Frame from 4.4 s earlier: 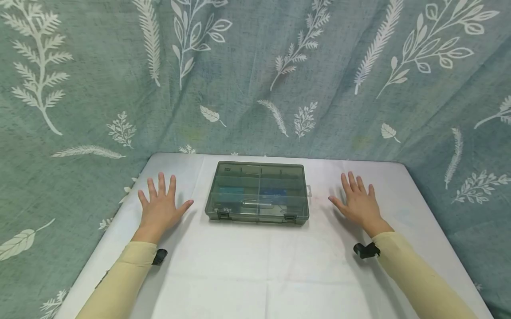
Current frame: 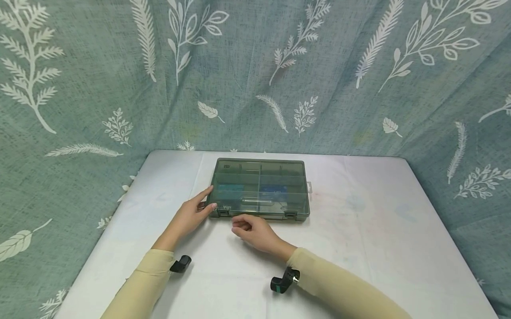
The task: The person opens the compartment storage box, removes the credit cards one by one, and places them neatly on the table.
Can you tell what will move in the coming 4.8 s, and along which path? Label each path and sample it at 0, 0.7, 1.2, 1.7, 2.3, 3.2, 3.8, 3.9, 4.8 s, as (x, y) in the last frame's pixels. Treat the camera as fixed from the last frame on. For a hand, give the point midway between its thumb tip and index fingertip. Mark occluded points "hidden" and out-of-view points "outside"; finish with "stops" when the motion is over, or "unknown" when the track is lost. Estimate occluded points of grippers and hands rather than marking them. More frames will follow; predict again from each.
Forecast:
right hand: (223, 224) (215, 220) (211, 218) (213, 213) (211, 214) (211, 218) (217, 218) (219, 218) (240, 217)

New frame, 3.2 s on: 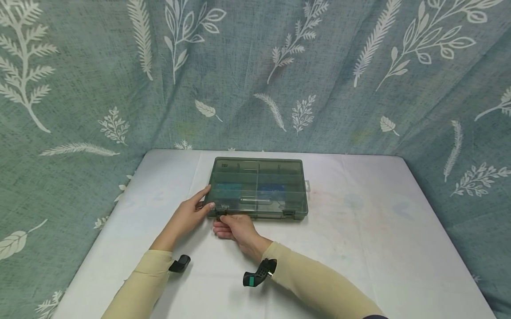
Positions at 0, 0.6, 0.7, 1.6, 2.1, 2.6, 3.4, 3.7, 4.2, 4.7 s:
right hand: (209, 218) (215, 218) (217, 217) (238, 217) (250, 217) (261, 216) (273, 214) (273, 214) (273, 219) (273, 220)

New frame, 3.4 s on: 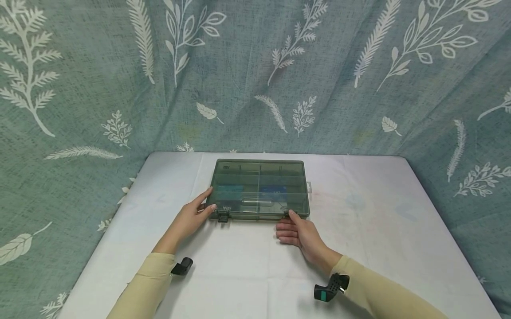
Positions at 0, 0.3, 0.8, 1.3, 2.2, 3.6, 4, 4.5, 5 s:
right hand: (275, 215) (275, 216) (274, 221) (274, 221) (291, 223) (295, 204) stops

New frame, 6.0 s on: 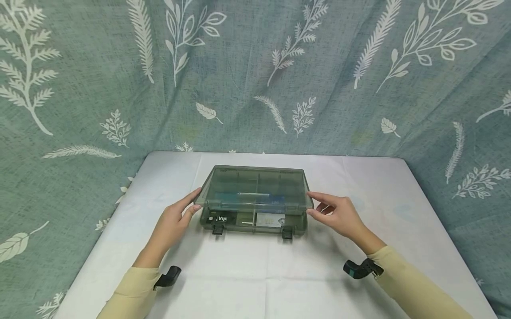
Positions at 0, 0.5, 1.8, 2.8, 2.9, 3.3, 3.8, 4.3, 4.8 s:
translucent gray-green compartment storage box: (255, 201) (255, 215) (254, 231) stops
left hand: (191, 196) (186, 192) (182, 182) (187, 160) (188, 159) (190, 153) (189, 148) (194, 154) (198, 161)
right hand: (298, 203) (304, 198) (309, 188) (306, 163) (305, 162) (303, 157) (305, 154) (303, 162) (299, 170)

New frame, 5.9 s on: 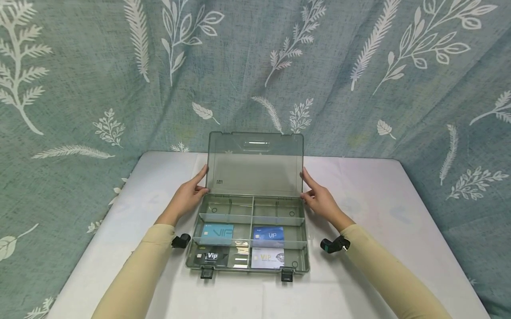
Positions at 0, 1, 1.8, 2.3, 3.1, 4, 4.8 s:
left hand: (198, 177) (198, 182) (199, 183) (196, 189) (193, 198) (195, 214) (195, 223)
right hand: (292, 181) (290, 185) (290, 186) (292, 189) (295, 194) (287, 208) (278, 219)

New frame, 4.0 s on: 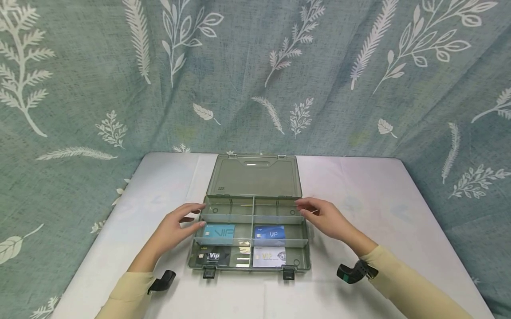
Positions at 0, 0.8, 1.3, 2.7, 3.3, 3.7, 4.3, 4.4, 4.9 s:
left hand: (197, 214) (196, 222) stops
right hand: (287, 207) (279, 219) (275, 223) (273, 225) (271, 218) (268, 217) (258, 221) stops

